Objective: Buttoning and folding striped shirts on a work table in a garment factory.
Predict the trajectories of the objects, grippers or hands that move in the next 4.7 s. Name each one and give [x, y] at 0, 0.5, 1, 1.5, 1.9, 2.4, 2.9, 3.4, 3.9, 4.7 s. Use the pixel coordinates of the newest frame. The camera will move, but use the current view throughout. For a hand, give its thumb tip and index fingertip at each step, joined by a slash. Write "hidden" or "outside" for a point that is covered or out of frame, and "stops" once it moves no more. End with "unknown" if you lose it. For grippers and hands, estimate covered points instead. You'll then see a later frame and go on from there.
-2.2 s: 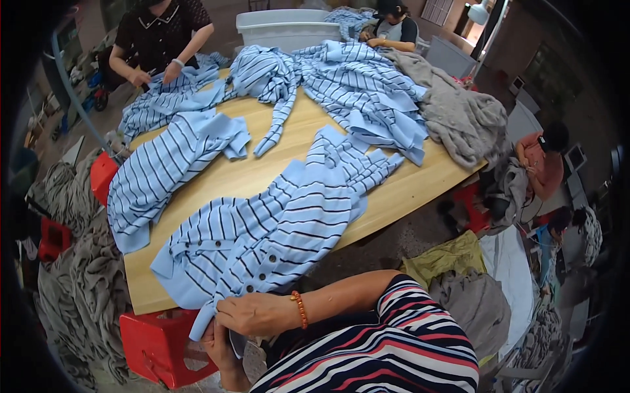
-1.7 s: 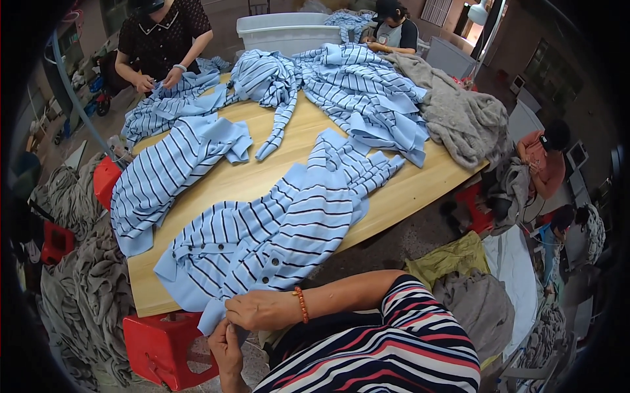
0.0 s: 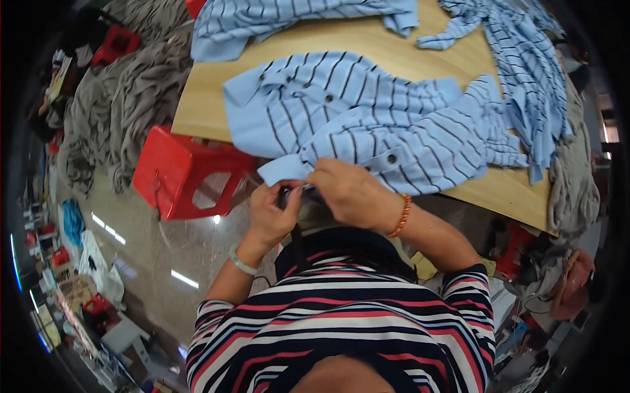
light blue striped button shirt: [399, 149] [384, 159] [505, 137] [488, 146] [447, 158] [496, 224] [549, 229] hidden hidden hidden
light blue striped button shirt: [335, 86] [335, 86] [335, 86] [335, 86] [335, 86] [335, 86] [335, 86] [335, 86] [335, 86] [357, 123]
left hand: [296, 190]/[297, 184] [295, 230]/[292, 213] [332, 154]/[333, 128] [328, 149]/[333, 121] [329, 148]/[332, 121] [333, 150]/[332, 121] [345, 144]/[340, 120] [346, 153]/[346, 129] [334, 156]/[328, 131] [357, 169]/[353, 147]
right hand: [323, 189]/[311, 183] [403, 165]/[397, 138] [536, 159]/[543, 141] [518, 162]/[519, 150] [458, 170]/[479, 143] [516, 252]/[525, 241] [578, 196]/[585, 195] outside [434, 148]/[432, 127] [373, 144]/[367, 138]

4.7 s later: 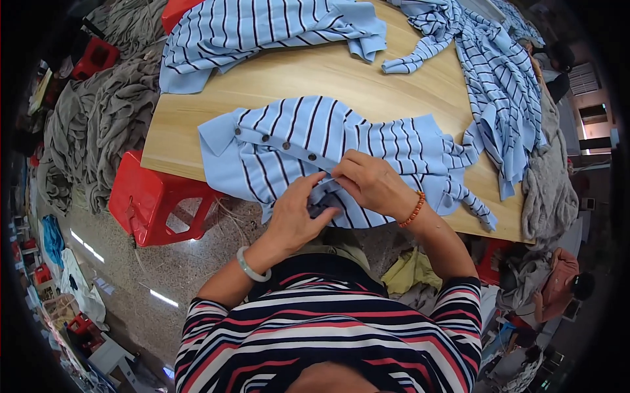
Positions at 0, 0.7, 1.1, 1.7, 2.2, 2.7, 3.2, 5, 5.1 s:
light blue striped button shirt: [330, 152] [380, 162] [379, 158] [381, 160] [380, 161] [373, 161] [375, 162] [373, 168] [373, 170]
left hand: [327, 205]/[324, 183] [324, 197]/[324, 193] [317, 173]/[319, 169] [319, 178]/[322, 177] [322, 196]/[322, 197] [312, 190]/[309, 194] [314, 190]/[302, 197] [298, 190]/[303, 185] [298, 199]/[303, 193]
right hand: [344, 181]/[338, 175] [341, 197]/[340, 190] [340, 194]/[336, 187] [340, 196]/[341, 190] [337, 193]/[339, 187] [339, 199]/[337, 193] [341, 198]/[338, 194] [319, 220]/[319, 211] [319, 217]/[320, 209]

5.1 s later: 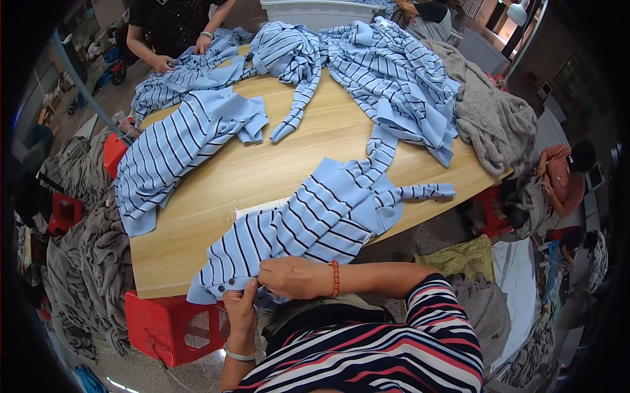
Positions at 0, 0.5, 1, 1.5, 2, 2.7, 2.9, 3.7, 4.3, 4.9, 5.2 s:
left hand: [252, 281]/[255, 275] [251, 277]/[256, 274] [259, 289]/[262, 288] [257, 286]/[262, 289] [252, 243]/[248, 250] [259, 287]/[255, 283] [265, 288]/[262, 286] [241, 279]/[247, 280] [256, 291]/[260, 287] [249, 285]/[254, 286] [249, 283]/[255, 291]
right hand: [272, 287]/[269, 280] [268, 282]/[262, 276] [270, 284]/[269, 279] [279, 281]/[273, 279] [264, 244]/[266, 240] [265, 282]/[265, 277] [267, 290]/[267, 284] [261, 289]/[258, 284] [264, 282]/[262, 277] [263, 284]/[258, 276] [266, 279]/[261, 277]

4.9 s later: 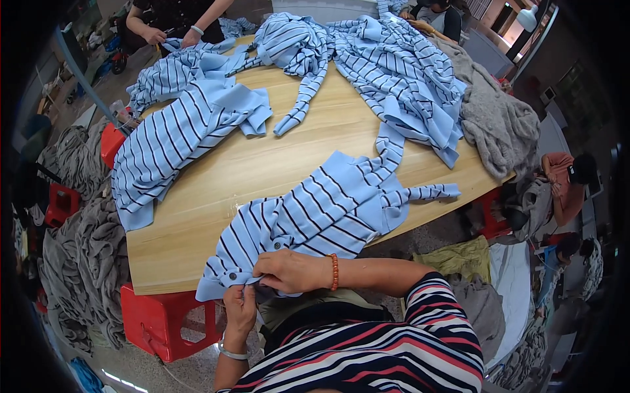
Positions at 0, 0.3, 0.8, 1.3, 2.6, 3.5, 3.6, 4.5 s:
left hand: [250, 283]/[254, 284] [249, 280]/[255, 288] [242, 290]/[243, 291] [255, 303]/[253, 298] [243, 294]/[250, 301] [245, 290]/[244, 300] [245, 287]/[242, 297] [242, 282]/[246, 278]
right hand: [264, 282]/[259, 274] [267, 277]/[262, 275] [266, 277]/[267, 271] [260, 299]/[258, 292] [260, 297]/[256, 291] [266, 290]/[259, 286] [266, 286]/[258, 282] [250, 282]/[245, 276]

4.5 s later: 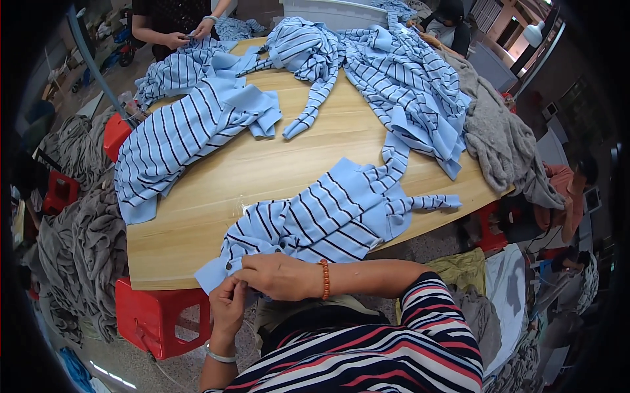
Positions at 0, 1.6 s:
left hand: [244, 282]/[249, 279] [239, 294]/[232, 281]
right hand: [253, 283]/[249, 277] [256, 298]/[251, 292]

